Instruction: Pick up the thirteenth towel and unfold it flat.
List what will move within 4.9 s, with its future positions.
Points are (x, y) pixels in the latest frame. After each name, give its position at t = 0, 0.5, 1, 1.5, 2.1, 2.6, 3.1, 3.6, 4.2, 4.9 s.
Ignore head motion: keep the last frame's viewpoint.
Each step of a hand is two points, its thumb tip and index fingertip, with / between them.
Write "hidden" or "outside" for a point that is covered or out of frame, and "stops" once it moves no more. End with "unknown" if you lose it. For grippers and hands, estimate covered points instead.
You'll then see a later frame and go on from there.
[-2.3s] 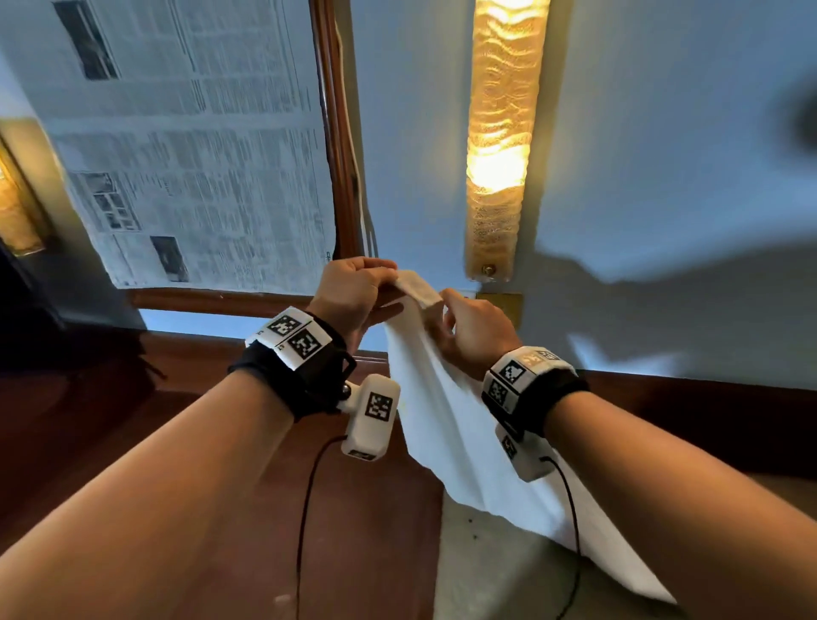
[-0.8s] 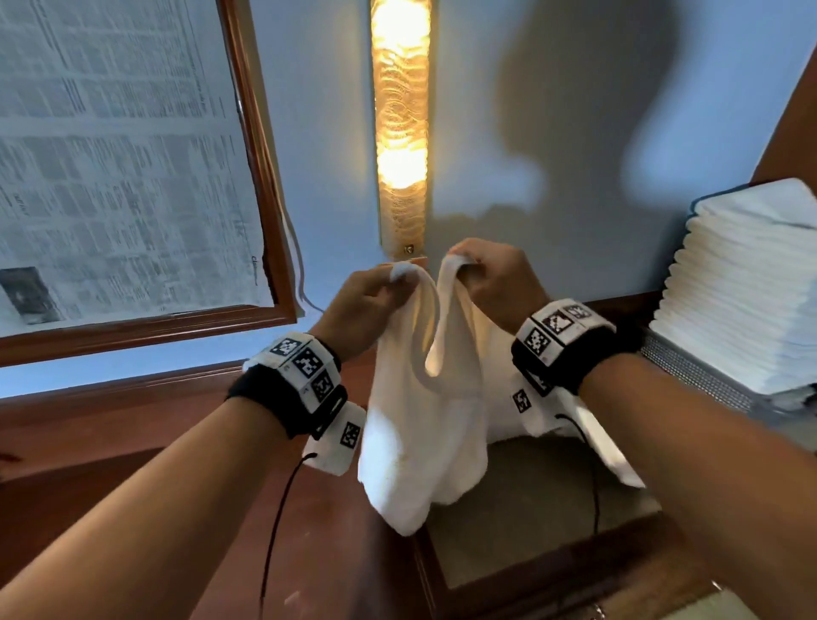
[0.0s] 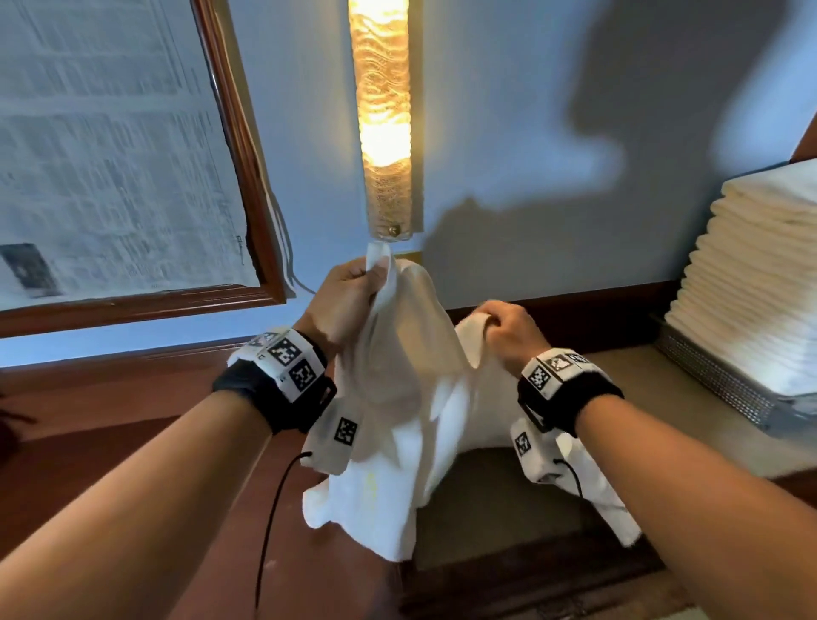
white hotel towel with gold lettering: (421, 403) (302, 480) outside outside outside outside outside outside hidden outside
left hand: (390, 260)/(395, 285) (268, 292)/(271, 344) outside outside outside outside outside outside unknown
right hand: (485, 326)/(469, 326) (305, 327)/(346, 350) (257, 473)/(237, 474) outside outside (144, 590)/outside (341, 576)/(302, 589) outside unknown

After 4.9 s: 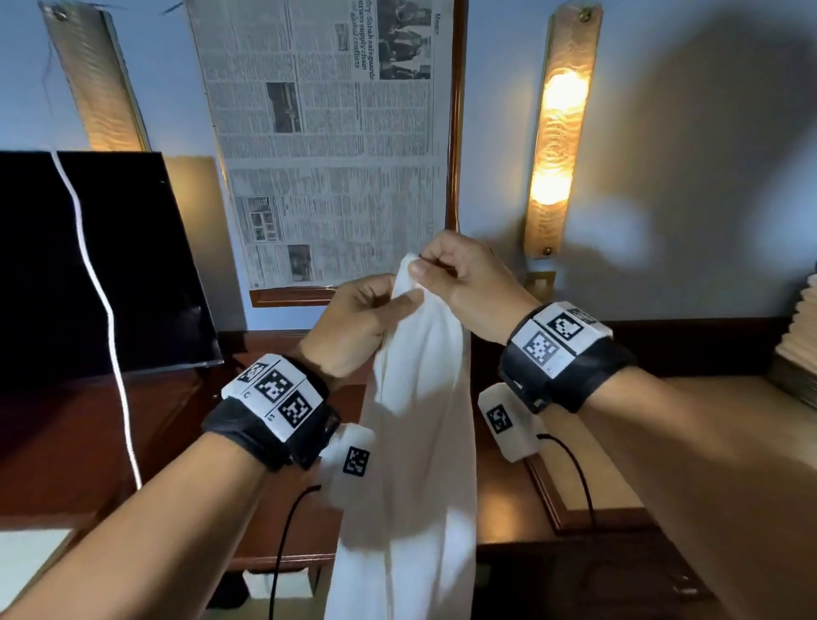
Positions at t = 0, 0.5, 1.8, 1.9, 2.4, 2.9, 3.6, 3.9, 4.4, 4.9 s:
white hotel towel with gold lettering: (415, 454) (472, 452) (475, 442) (463, 435) (425, 433) (400, 466) (454, 479) (495, 431) (520, 467) (497, 427)
left hand: (418, 287)/(419, 304) (443, 275)/(443, 287) (477, 298)/(463, 314) (465, 292)/(451, 310) (408, 287)/(403, 299) (375, 295)/(370, 306) (441, 351)/(448, 358) (430, 412)/(431, 424) (500, 349)/(503, 360) (428, 399)/(424, 404)
right hand: (412, 266)/(421, 276) (450, 276)/(463, 286) (468, 331)/(497, 349) (473, 322)/(501, 340) (496, 496)/(513, 502) (563, 565)/(556, 564) (462, 322)/(471, 340) (491, 263)/(492, 276) (513, 382)/(511, 382) (498, 293)/(513, 305)

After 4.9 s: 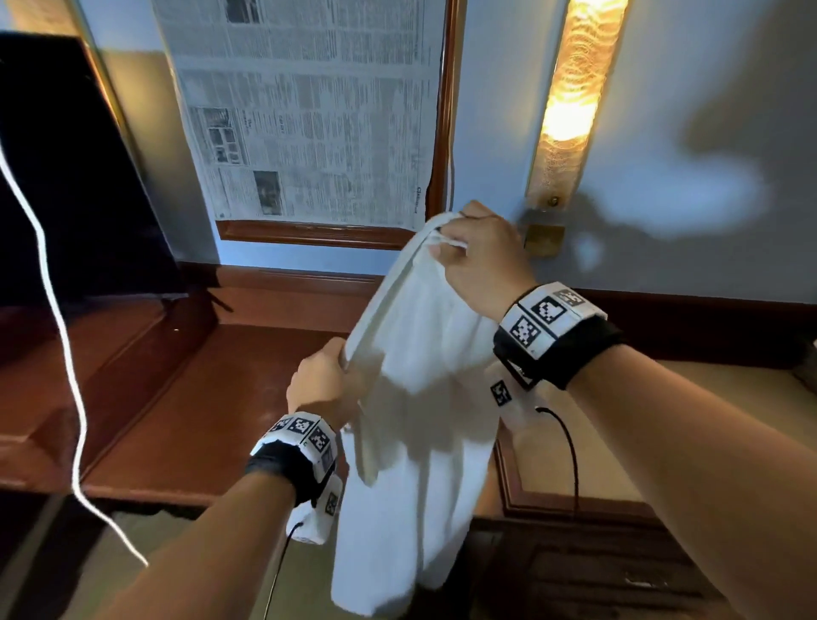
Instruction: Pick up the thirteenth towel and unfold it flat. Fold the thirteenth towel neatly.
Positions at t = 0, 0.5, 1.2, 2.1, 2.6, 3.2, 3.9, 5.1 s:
white hotel towel with gold lettering: (419, 409) (413, 443) (300, 545) (305, 446) (344, 397) (348, 406) (349, 405) (341, 401)
left hand: (353, 364)/(347, 370) (260, 373)/(264, 377) (108, 440)/(116, 441) (141, 345)/(150, 339) (258, 325)/(258, 324) (302, 389)/(294, 364) (309, 398)/(299, 380) (260, 507)/(255, 457)
right hand: (442, 246)/(453, 262) (516, 310)/(518, 316) (552, 497)/(551, 489) (516, 377)/(515, 360) (454, 350)/(470, 346) (418, 404)/(436, 387) (417, 405)/(432, 388) (397, 512)/(416, 466)

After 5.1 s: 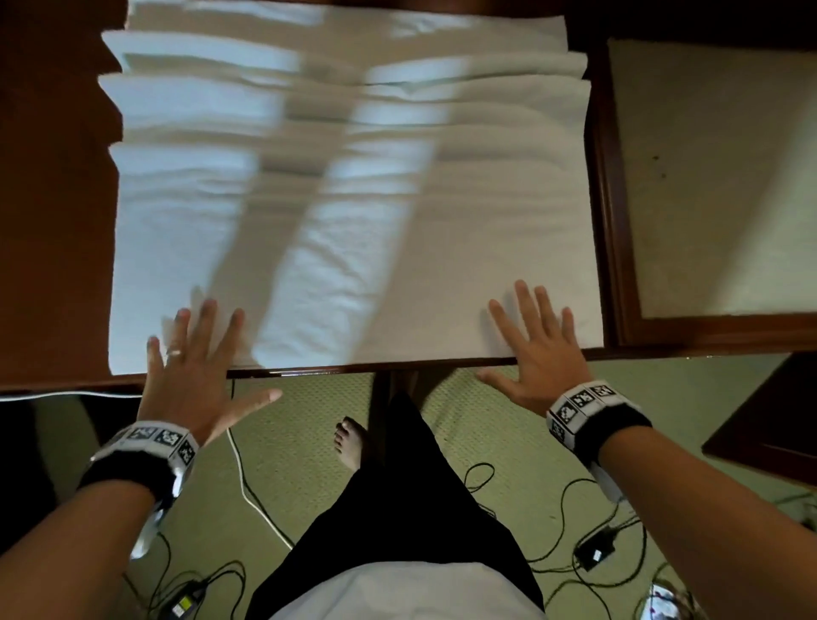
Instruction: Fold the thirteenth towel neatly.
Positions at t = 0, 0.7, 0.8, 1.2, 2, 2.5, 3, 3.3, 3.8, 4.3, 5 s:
white hotel towel with gold lettering: (355, 198) (361, 200) (361, 210) (361, 213) (361, 181) (360, 202) (343, 202) (350, 204) (369, 203) (337, 201) (352, 211)
left hand: (276, 388)/(232, 309) (184, 376)/(206, 362) (173, 381)/(194, 393) (120, 311)/(136, 322) (196, 184)/(181, 142) (293, 295)/(262, 253) (323, 286)/(297, 244) (356, 288)/(342, 234) (208, 251)/(157, 215) (328, 312)/(304, 272) (295, 328)/(284, 294)
right hand: (479, 370)/(499, 300) (550, 350)/(537, 341) (554, 363)/(544, 355) (583, 278)/(564, 280) (524, 163)/(529, 133) (442, 260)/(459, 215) (515, 212)/(535, 177) (402, 262)/(407, 218) (393, 262)/(399, 212) (476, 299)/(482, 255) (470, 325)/(474, 284)

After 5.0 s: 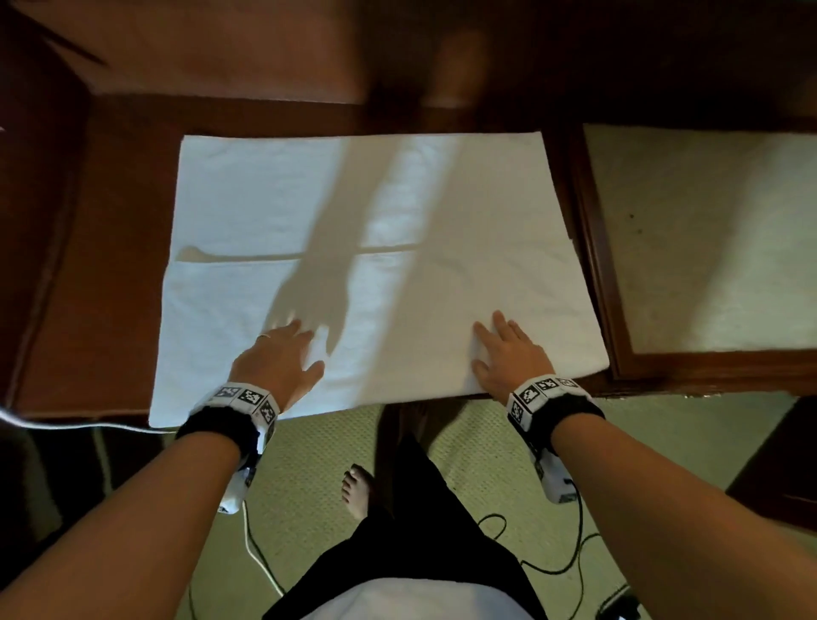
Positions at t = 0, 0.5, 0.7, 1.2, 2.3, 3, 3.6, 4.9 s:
white hotel towel with gold lettering: (370, 262) (374, 283) (374, 283) (372, 280) (385, 332) (377, 309) (374, 279) (386, 281)
left hand: (321, 361)/(312, 332) (305, 240)/(294, 249) (311, 183)/(303, 189) (312, 182)/(307, 153) (257, 323)/(247, 307) (297, 368)/(310, 327) (314, 350)/(322, 314) (273, 375)/(272, 335)
right hand: (477, 360)/(479, 324) (468, 248)/(469, 242) (459, 192)/(458, 187) (474, 175)/(463, 142) (537, 293)/(539, 281) (535, 352)/(511, 315) (540, 323)/(521, 285) (451, 344)/(432, 315)

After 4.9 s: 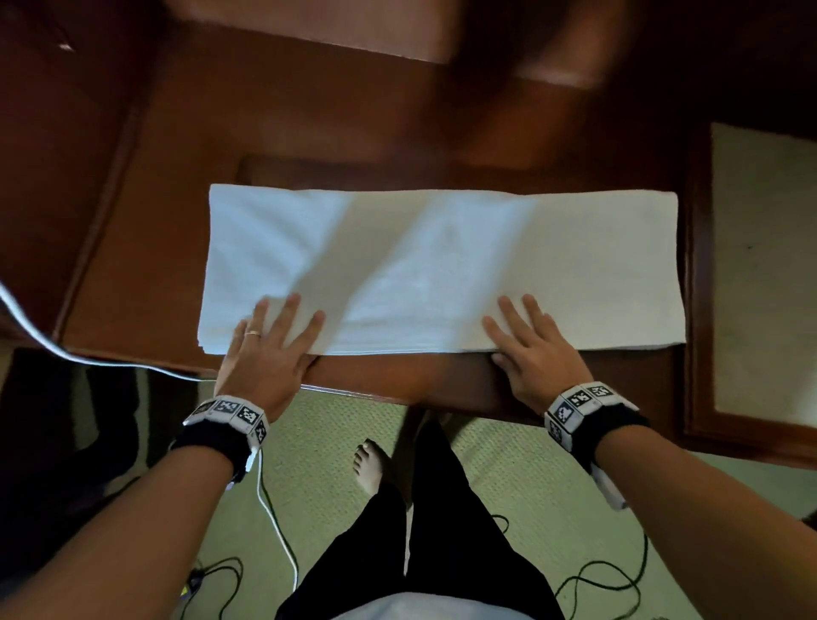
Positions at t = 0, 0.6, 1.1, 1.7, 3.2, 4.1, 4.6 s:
white hotel towel with gold lettering: (442, 271) (431, 279) (419, 278) (386, 278) (484, 249) (498, 246) (513, 237)
left hand: (310, 356)/(316, 313) (342, 299)/(315, 267) (391, 303)/(369, 258) (361, 295)/(336, 254) (355, 305)/(396, 276) (374, 321)/(390, 292) (443, 319)/(428, 291)
right hand: (504, 358)/(489, 323) (437, 310)/(445, 286) (580, 292)/(610, 257) (613, 308)/(637, 302) (462, 368)/(450, 332) (492, 386)/(501, 350) (543, 366)/(556, 342)

